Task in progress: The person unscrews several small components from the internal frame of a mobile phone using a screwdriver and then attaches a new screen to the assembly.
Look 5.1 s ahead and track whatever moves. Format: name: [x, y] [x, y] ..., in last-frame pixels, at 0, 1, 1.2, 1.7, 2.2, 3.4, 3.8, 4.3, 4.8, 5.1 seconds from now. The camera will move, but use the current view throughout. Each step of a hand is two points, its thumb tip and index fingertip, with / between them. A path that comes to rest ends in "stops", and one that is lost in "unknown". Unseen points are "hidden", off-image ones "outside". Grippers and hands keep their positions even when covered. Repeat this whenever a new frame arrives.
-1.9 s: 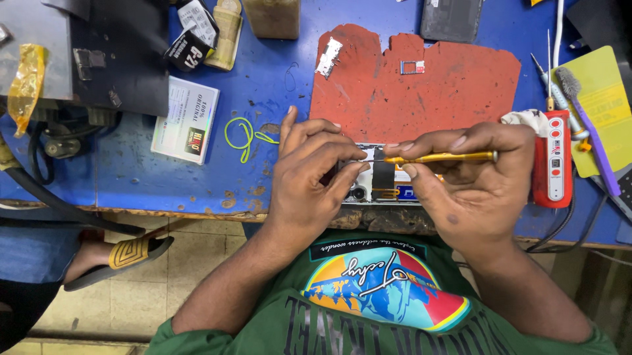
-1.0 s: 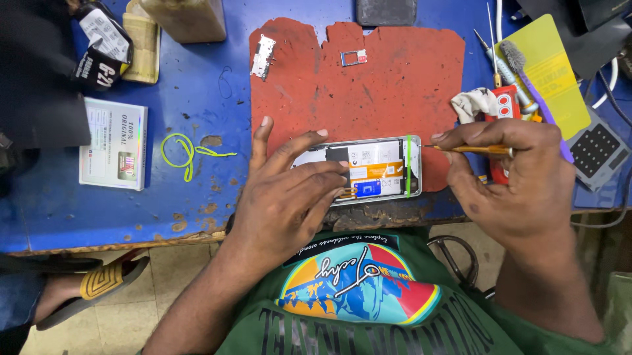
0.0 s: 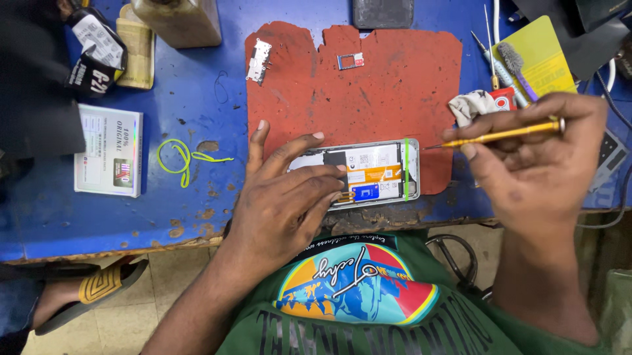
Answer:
gold precision screwdriver: [499, 136] [487, 135] [487, 138] [488, 138] [451, 158] [456, 163] [466, 145] [467, 147] [506, 150] [465, 183]
left hand: [333, 196]/[339, 188] [333, 197]/[338, 188] [333, 197]/[338, 188] [332, 197]/[339, 187] [331, 196]/[336, 188] [331, 197]/[337, 188] [329, 194]/[336, 186] [330, 197]/[338, 187] [353, 190]/[353, 183] [384, 185]/[374, 176]
right hand: [471, 140]/[526, 118] [470, 138]/[517, 120] [467, 140]/[515, 122] [469, 141]/[519, 125] [422, 158]/[460, 138] [442, 164]/[459, 152] [436, 152]/[460, 138] [431, 148]/[462, 131] [468, 153]/[533, 135] [438, 187]/[501, 170]

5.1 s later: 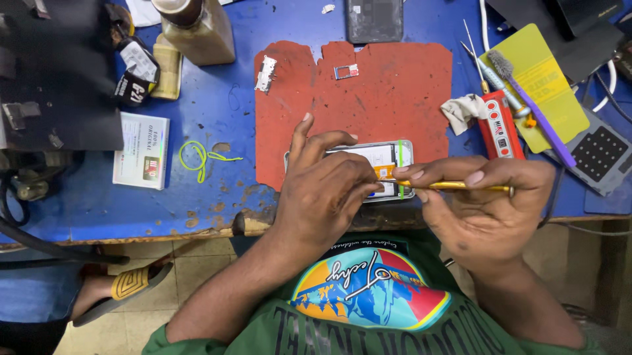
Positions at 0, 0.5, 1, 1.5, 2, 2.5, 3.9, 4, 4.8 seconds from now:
gold precision screwdriver: [449, 185] [449, 188] [473, 178] [449, 180] [424, 177] [418, 177] [419, 174] [435, 173] [326, 133]
left hand: [377, 188]/[366, 179] [380, 188]/[371, 179] [398, 201]/[379, 153] [383, 210]/[398, 176] [385, 210]/[398, 178] [385, 212]/[398, 184] [387, 213]/[400, 183] [385, 216]/[396, 186] [241, 189]/[234, 179]
right hand: [426, 190]/[481, 172] [425, 192]/[473, 175] [447, 180]/[507, 162] [429, 180]/[462, 175] [416, 183]/[446, 172] [419, 187]/[435, 182] [407, 177]/[427, 163] [416, 180]/[431, 167] [314, 144]/[330, 122]

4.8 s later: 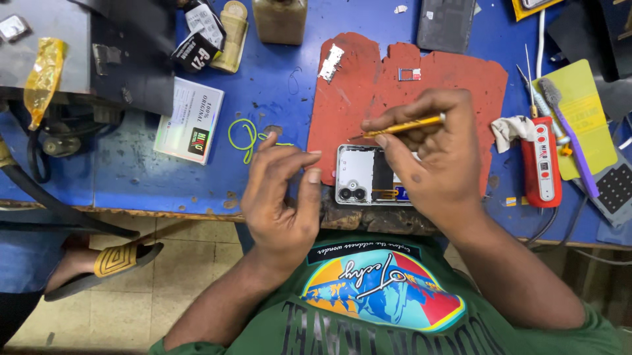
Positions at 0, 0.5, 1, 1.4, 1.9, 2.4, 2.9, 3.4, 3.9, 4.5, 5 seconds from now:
gold precision screwdriver: [403, 127] [476, 166] [499, 177] [504, 191] [517, 207] [491, 210] [474, 202] [475, 202] [478, 200] [473, 201] [553, 172]
left hand: [314, 167]/[313, 155] [396, 174]/[396, 163] [419, 179]/[422, 170] [432, 188]/[437, 179] [420, 205]/[439, 183] [428, 204]/[446, 182] [425, 203]/[446, 182] [425, 203]/[449, 181] [426, 203]/[447, 181] [423, 203]/[444, 180] [413, 208]/[445, 149]
right hand: [385, 136]/[413, 116] [454, 174]/[510, 154] [476, 184]/[527, 171] [474, 193]/[528, 175] [497, 209]/[538, 198] [470, 206]/[511, 202] [472, 216]/[500, 208] [471, 212]/[496, 207] [465, 205]/[496, 197] [469, 214]/[489, 209] [536, 165]/[571, 159]

